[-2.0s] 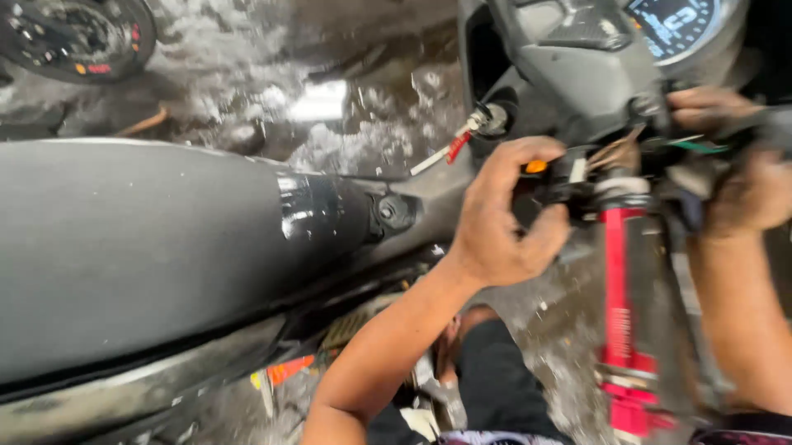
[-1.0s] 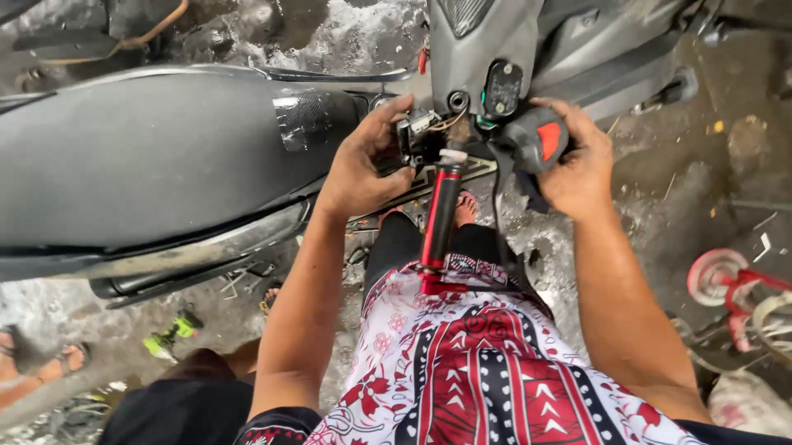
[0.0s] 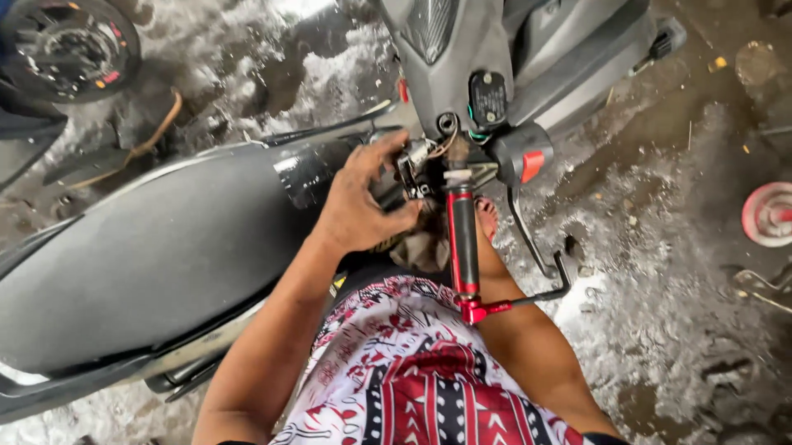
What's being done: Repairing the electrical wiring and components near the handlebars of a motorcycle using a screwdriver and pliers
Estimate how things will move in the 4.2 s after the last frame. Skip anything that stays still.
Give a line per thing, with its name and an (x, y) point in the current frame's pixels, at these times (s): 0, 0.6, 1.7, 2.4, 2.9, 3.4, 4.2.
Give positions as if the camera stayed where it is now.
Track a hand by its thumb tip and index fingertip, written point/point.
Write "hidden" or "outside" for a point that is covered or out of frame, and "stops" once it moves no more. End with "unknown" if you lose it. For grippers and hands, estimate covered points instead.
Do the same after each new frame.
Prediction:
black switch housing with orange button: (416, 171) (409, 165) (417, 174) (408, 169) (416, 147) (418, 141) (437, 175)
dirty grey rag: (422, 247) (421, 235) (549, 306) (582, 277) (556, 246) (480, 224) hidden
left hand: (419, 204)/(404, 129) (405, 197)/(386, 125) (449, 206)/(413, 138) (435, 194)/(411, 141) (421, 163)/(407, 127) (435, 172)/(413, 137) (440, 167)/(426, 141)
right hand: (449, 193)/(449, 219) (451, 187)/(441, 200) (574, 260)/(563, 253) (581, 221)/(582, 213) (557, 221)/(552, 216) (459, 219)/(455, 212) (453, 177)/(454, 165)

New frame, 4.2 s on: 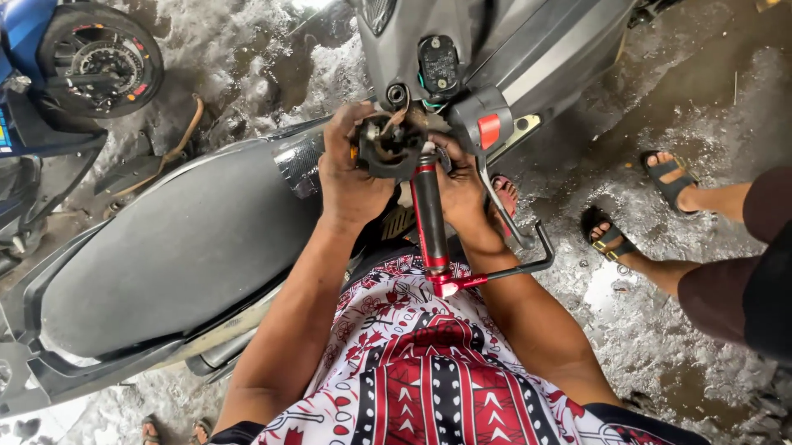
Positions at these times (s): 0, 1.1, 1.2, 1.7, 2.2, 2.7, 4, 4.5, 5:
black switch housing with orange button: (386, 146) (375, 139) (379, 139) (368, 137) (363, 144) (368, 140) (369, 141) (367, 138) (373, 141)
dirty grey rag: hidden hidden hidden (416, 195) (411, 202) (406, 209) (397, 205) (394, 203) (494, 234)
left hand: (393, 137)/(365, 111) (392, 166)/(374, 125) (393, 174)/(376, 130) (382, 169)/(360, 116) (336, 160)/(358, 99) (342, 144)/(359, 108) (342, 114)/(377, 122) (344, 115)/(370, 122) (340, 121)/(358, 108)
right hand: (424, 149)/(423, 136) (412, 160)/(408, 147) (415, 151)/(411, 139) (421, 160)/(421, 155) (388, 166)/(388, 155) (417, 164)/(415, 160) (403, 162)/(402, 154) (401, 158)/(400, 150) (512, 175)/(500, 179)

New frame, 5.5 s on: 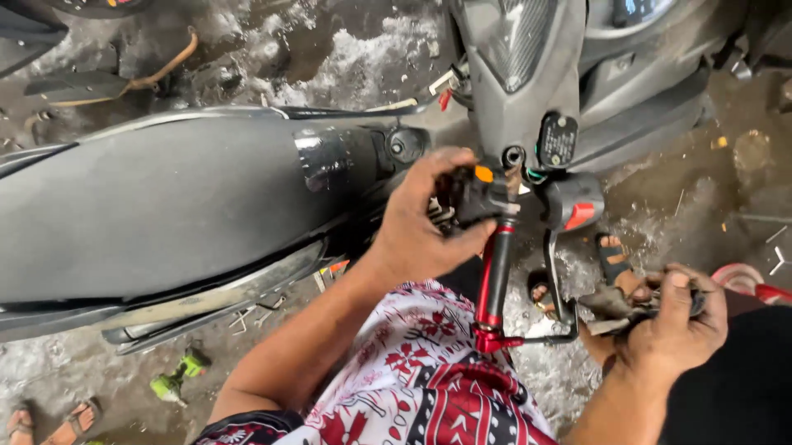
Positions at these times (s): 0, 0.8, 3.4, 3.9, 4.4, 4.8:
black switch housing with orange button: (478, 193) (495, 218) hidden hidden hidden (467, 170)
dirty grey rag: (615, 309) (528, 242) hidden (456, 260) (464, 226) (471, 249)
yellow-handled screwdriver: hidden hidden hidden (466, 228) (436, 205) (439, 233)
left hand: (484, 224)/(465, 162) (485, 239)/(485, 189) (409, 237)/(409, 226) unknown
right hand: (669, 275)/(668, 275) (500, 221)/(512, 184) unknown

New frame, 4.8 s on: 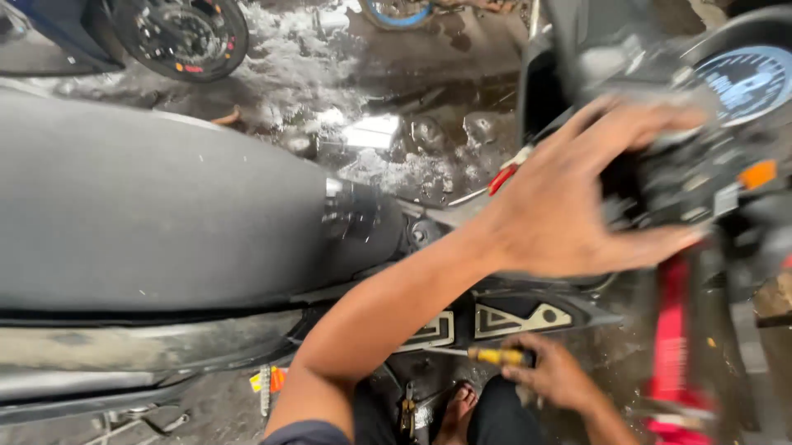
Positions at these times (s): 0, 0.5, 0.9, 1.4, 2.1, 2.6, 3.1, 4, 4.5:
black switch housing with orange button: (699, 173) (711, 169) (692, 172) (692, 172) (683, 170) (687, 164) (703, 155) (716, 151) (751, 122)
dirty grey rag: (530, 389) outside hidden outside hidden hidden hidden hidden outside
yellow-handled screwdriver: (483, 355) (765, 441) outside (580, 174) (503, 165) (503, 158) (513, 164) (511, 157) (514, 142)
left hand: (689, 245)/(695, 128) outside outside/(791, 47) (576, 216)/(552, 212) (493, 181)/(478, 159) (489, 174)/(482, 143) (504, 167)/(467, 184) (493, 168)/(474, 143) (499, 166)/(486, 127)
right hand: (507, 374)/(508, 354) outside unknown

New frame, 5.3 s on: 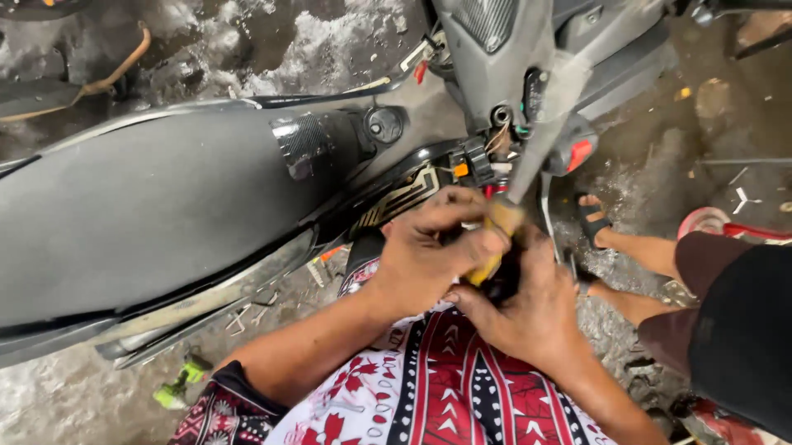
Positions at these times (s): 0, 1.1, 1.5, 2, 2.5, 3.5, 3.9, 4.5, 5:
black switch housing with orange button: (470, 162) (471, 172) (467, 142) (465, 141) (463, 141) (531, 170) (545, 172) (538, 176) (539, 174)
dirty grey rag: hidden (565, 275) (590, 259) (612, 258) (619, 272) (696, 292) (694, 328) (684, 323) (709, 333)
yellow-handled screwdriver: (502, 220) (607, 169) (612, 172) (603, 191) (596, 210) (675, 238) (668, 271) (657, 259) (681, 244)
left hand: (486, 235)/(491, 208) (473, 206)/(471, 140) (438, 136)/(462, 138) (439, 134)/(468, 137) (440, 125)/(469, 134) (552, 196)/(553, 130) (546, 189)/(560, 146) (559, 175)/(563, 153) (558, 175)/(564, 154)
right hand: (459, 295)/(517, 221) (582, 247)/(606, 195) (634, 227)/(630, 189) (631, 237)/(651, 203) (637, 250)/(661, 222) (742, 297)/(770, 273) (725, 327)/(760, 301) (724, 311)/(744, 292) outside/(763, 255)

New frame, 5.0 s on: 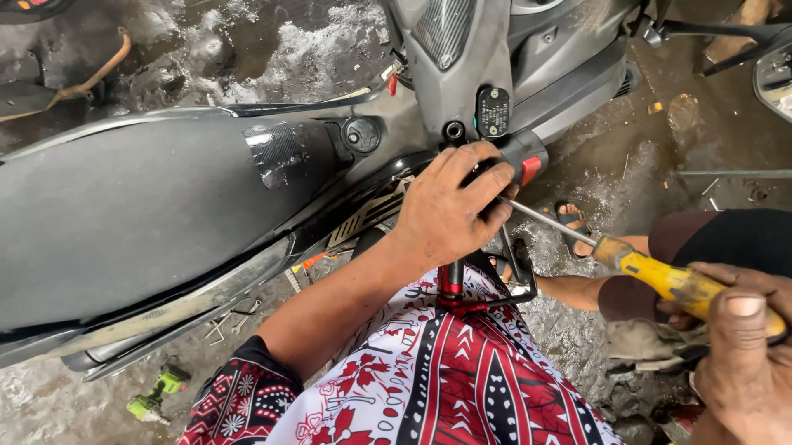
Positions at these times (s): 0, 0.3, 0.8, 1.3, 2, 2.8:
dirty grey rag: (646, 344) (667, 326) (680, 342) (696, 325) (714, 326) (681, 299)
yellow-handled screwdriver: (621, 257) (619, 260) (621, 249) (619, 244) (620, 236) (621, 225)
right hand: (738, 293)/(697, 268) (702, 315)/(720, 278) (712, 294)/(715, 268) (698, 313)/(703, 255) (679, 287)/(691, 229) (697, 273)/(738, 225)

